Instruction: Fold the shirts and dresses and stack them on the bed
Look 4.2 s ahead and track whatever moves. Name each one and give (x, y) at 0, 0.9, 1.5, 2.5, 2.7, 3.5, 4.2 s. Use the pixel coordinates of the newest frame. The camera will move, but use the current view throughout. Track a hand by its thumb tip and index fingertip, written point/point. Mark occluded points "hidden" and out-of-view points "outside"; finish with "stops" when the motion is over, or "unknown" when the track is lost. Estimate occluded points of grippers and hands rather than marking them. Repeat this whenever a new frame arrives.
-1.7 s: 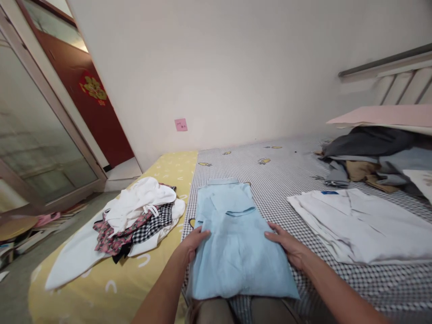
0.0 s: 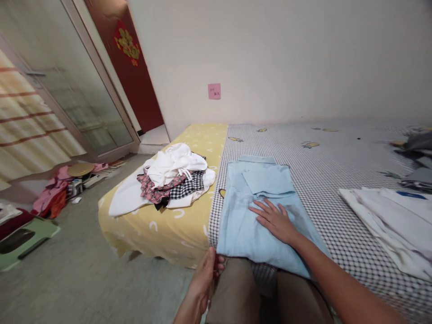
light blue collared shirt: (260, 212) (257, 214) (262, 217) (269, 217) (275, 237) (264, 205) (266, 205)
left hand: (213, 247)/(221, 253) (198, 245)/(194, 233) (205, 229)/(227, 224) (226, 229)/(233, 219) (230, 253)/(231, 251) (231, 170)/(239, 181) (265, 174)/(267, 162)
right hand: (256, 217)/(249, 209) (286, 208)/(277, 192) (332, 257)/(304, 245) (317, 253)/(311, 249) (333, 272)/(321, 260) (291, 174)/(284, 180) (274, 179)/(274, 170)

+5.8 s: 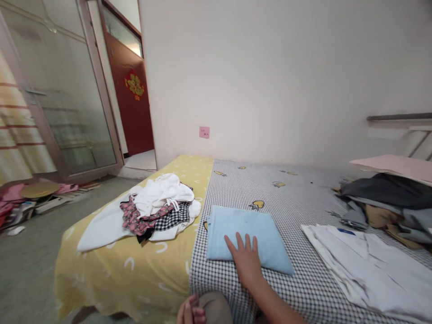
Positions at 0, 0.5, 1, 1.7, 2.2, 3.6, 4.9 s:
light blue collared shirt: (247, 236) (247, 227) (257, 211) (264, 257) (257, 266) (253, 273) (249, 269)
right hand: (241, 254)/(226, 238) (242, 219)/(239, 218) (269, 225)/(271, 220) (314, 282)/(304, 274) (325, 274)/(322, 270) (262, 245)/(260, 233) (263, 248)/(261, 236)

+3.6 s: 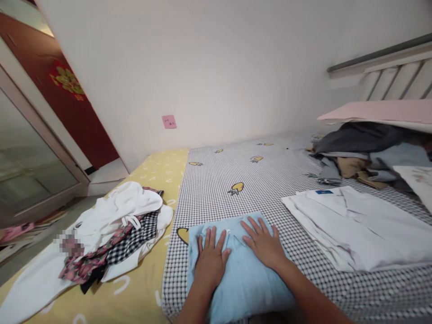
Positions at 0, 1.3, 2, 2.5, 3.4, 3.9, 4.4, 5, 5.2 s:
light blue collared shirt: (240, 270) (235, 267) (234, 268) (235, 268) (237, 266) (241, 260) (243, 265) (242, 262) (243, 260)
left hand: (228, 248)/(225, 231) (191, 249)/(189, 248) (188, 245)/(188, 249) (191, 235)/(195, 238) (208, 245)/(202, 231) stops
right hand: (243, 236)/(240, 223) (245, 239)/(243, 224) (244, 238)/(243, 224) (244, 238)/(243, 224) (243, 236)/(241, 222) (259, 233)/(254, 221) (266, 235)/(263, 222) (277, 228)/(273, 218) (277, 225)/(274, 219)

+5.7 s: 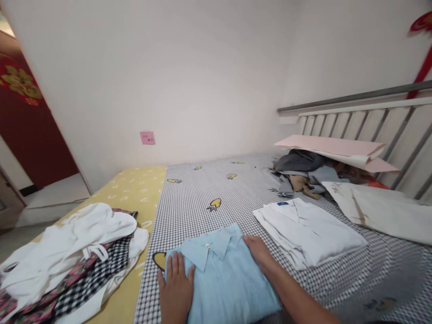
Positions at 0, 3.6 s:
light blue collared shirt: (223, 277) (223, 290)
left hand: (190, 268)/(180, 254) outside

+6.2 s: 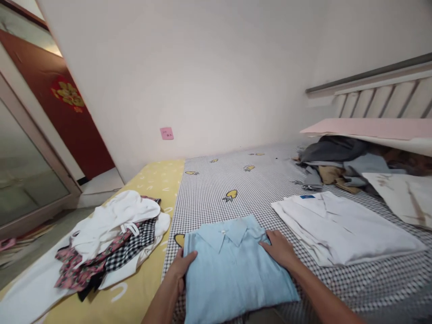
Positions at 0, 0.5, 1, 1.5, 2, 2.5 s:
light blue collared shirt: (235, 268) (235, 272) (235, 278) (328, 223) (337, 214) (339, 213)
right hand: (260, 242)/(262, 239) (257, 246)/(254, 232) (270, 251)/(260, 231) (359, 197)/(343, 186) (358, 188)/(354, 175) (423, 200)/(422, 191)

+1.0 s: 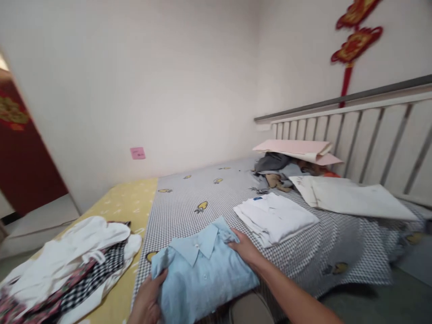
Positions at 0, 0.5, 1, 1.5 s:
light blue collared shirt: (203, 272) (260, 214) (275, 210) (276, 208)
right hand: (230, 245)/(224, 232) (279, 194)/(271, 189) (287, 190)/(284, 180) (317, 193)/(317, 187)

